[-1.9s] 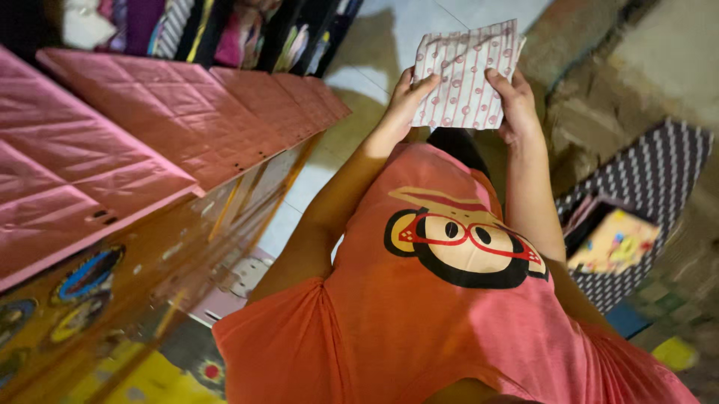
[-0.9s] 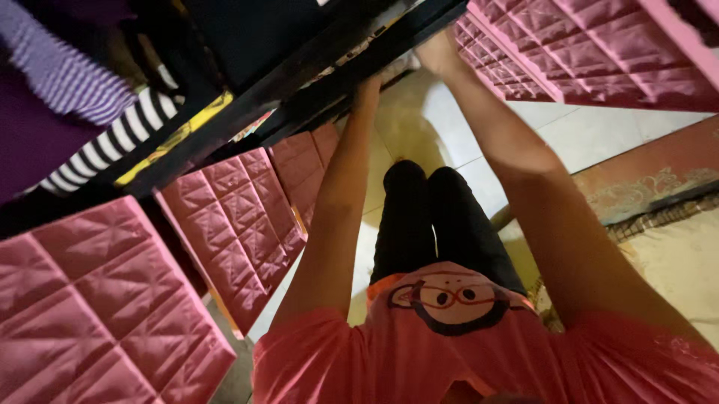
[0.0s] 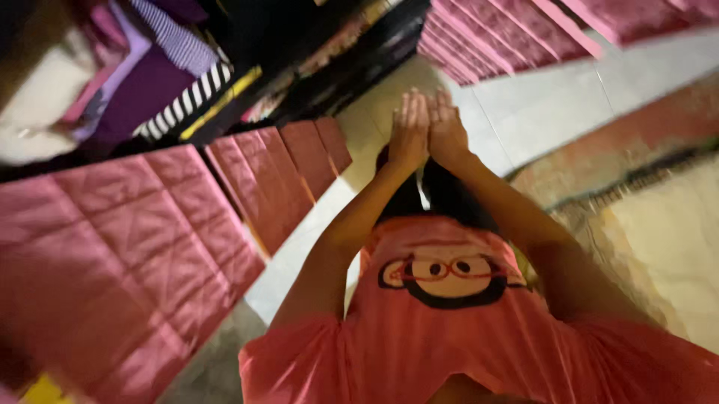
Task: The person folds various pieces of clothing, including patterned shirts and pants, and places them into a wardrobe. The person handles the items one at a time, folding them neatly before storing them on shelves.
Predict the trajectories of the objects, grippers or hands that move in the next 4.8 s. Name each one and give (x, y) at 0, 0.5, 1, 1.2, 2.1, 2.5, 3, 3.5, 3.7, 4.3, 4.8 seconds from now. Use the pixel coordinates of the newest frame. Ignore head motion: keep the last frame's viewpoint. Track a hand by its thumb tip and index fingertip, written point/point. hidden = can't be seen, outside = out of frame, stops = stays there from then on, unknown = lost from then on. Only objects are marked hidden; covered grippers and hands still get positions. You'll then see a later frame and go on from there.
folded pink and green clothes bundle: outside outside outside (530, 369) outside outside outside outside (532, 393) (531, 394) outside
left hand: (424, 128)/(420, 100) (552, 307)/(613, 309) (519, 397)/outside (519, 365)/(533, 359) (526, 397)/(545, 389) (529, 383)/(538, 360) (522, 391)/(518, 376) (529, 403)/(534, 368) outside/(539, 370) outside/(534, 380) (535, 400)/(540, 374)
right hand: (429, 117)/(432, 88) (558, 318)/(615, 320) outside outside outside outside outside outside outside outside outside

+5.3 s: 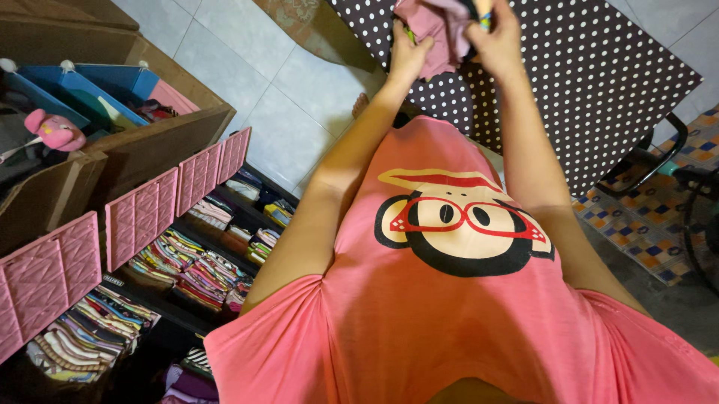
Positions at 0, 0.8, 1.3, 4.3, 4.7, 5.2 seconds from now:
folded pink and green clothes bundle: (434, 34) (407, 34) (318, 104) (205, 261) (202, 272) (245, 216)
yellow cartoon-print garment: (483, 11) (494, 31) stops
folded black and mauve clothes bundle: (461, 26) (482, 64) stops
left hand: (431, 36)/(412, 18) (390, 65)/(378, 34) (272, 141)/(266, 128) (206, 307)/(196, 315) (195, 303)/(177, 325) (233, 150)/(210, 155)
right hand: (470, 26)/(478, 9) (435, 16)/(423, 13) (284, 154)/(269, 129) (164, 301)/(159, 311) (156, 294)/(143, 317) (223, 149)/(204, 149)

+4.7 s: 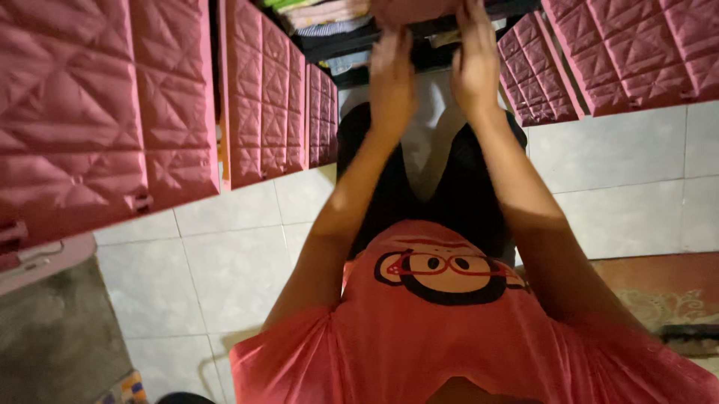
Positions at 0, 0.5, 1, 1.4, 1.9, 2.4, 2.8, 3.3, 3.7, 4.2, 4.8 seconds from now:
folded pink and green clothes bundle: (416, 11) (418, 82) stops
yellow cartoon-print garment: outside outside outside outside outside outside outside outside outside (499, 280) (463, 152)
folded black and mauve clothes bundle: outside outside outside outside outside outside outside outside outside outside (465, 211)
left hand: (411, 68)/(409, 31) (482, 163)/(500, 145) (539, 218)/(563, 199) (477, 349)/(512, 358) (422, 379)/(433, 373) (419, 401)/(426, 389) outside outside outside (483, 275)/(497, 253) (447, 161)/(451, 147)
right hand: (465, 50)/(461, 10) (492, 161)/(508, 146) (542, 216)/(577, 227) (482, 352)/(504, 377) outside outside outside outside outside (491, 296)/(495, 283) (483, 177)/(513, 173)

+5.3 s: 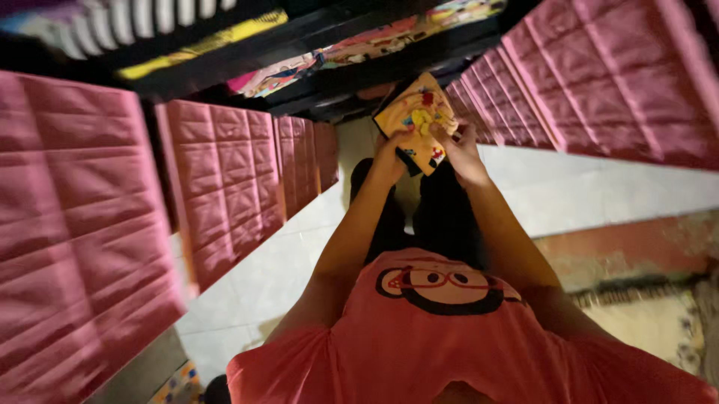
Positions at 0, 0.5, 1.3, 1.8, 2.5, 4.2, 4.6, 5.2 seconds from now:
yellow cartoon-print garment: (419, 120) (447, 102) (427, 100) (434, 121) (451, 77) hidden hidden hidden
folded black and mauve clothes bundle: (411, 160) hidden hidden (239, 164) hidden hidden hidden hidden
left hand: (408, 132)/(408, 123) (414, 114)/(399, 53) (375, 111)/(389, 70) (395, 112)/(392, 84) (397, 101)/(369, 55) (383, 108)/(348, 64) (376, 109)/(344, 63) (386, 127)/(360, 76)
right hand: (436, 127)/(450, 119) (477, 117)/(487, 29) (444, 85)/(503, 13) (429, 116)/(464, 61) (447, 75)/outside unknown

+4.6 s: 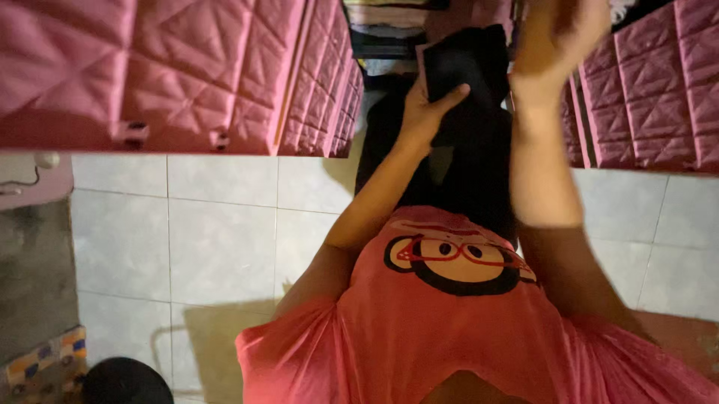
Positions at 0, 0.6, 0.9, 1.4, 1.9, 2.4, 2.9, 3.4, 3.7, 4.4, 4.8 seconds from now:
folded black and mauve clothes bundle: (466, 79) (469, 103) (474, 99) (489, 80) (475, 89) (472, 80) (466, 90) (463, 48) (465, 42) (458, 33) (466, 34)
left hand: (464, 93)/(452, 70) (457, 108)/(449, 81) (452, 107)/(445, 72) (468, 90)/(464, 63) (453, 92)/(423, 57) (447, 90)/(442, 62) (447, 113)/(450, 71) (451, 26)/(435, 21) (457, 32)/(440, 18) (439, 19)/(435, 14) (443, 49)/(458, 14)
right hand: outside (484, 101)/(486, 89) (479, 117)/(497, 73) (499, 103)/(518, 61) (487, 106)/(534, 55) (485, 89)/(519, 49) (470, 118)/(493, 66) (490, 40)/(524, 21) (473, 64)/(480, 34) (468, 45)/(474, 15) (478, 47)/(488, 20)

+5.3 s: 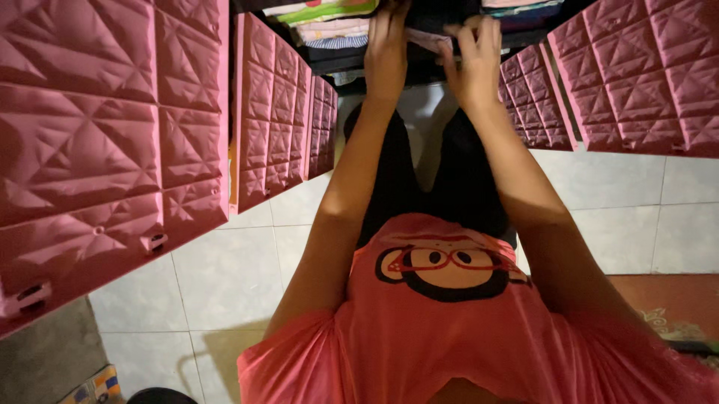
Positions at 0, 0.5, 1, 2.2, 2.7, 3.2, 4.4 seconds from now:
pink quilted wardrobe door: (537, 97) (537, 97) (537, 97) (537, 97) (537, 97) (472, 114) (447, 106)
left hand: (400, 31)/outside (402, 27)/outside (417, 41)/(426, 7) (412, 75)/(413, 54) (385, 146)/(388, 135) (448, 136)/(457, 114) (382, 132)/(383, 123)
right hand: (450, 48)/(452, 32) (448, 34)/(446, 27) (449, 37)/(442, 7) (457, 74)/(451, 53) (508, 158)/(506, 150) (470, 150)/(462, 147) (338, 140)/(316, 135)

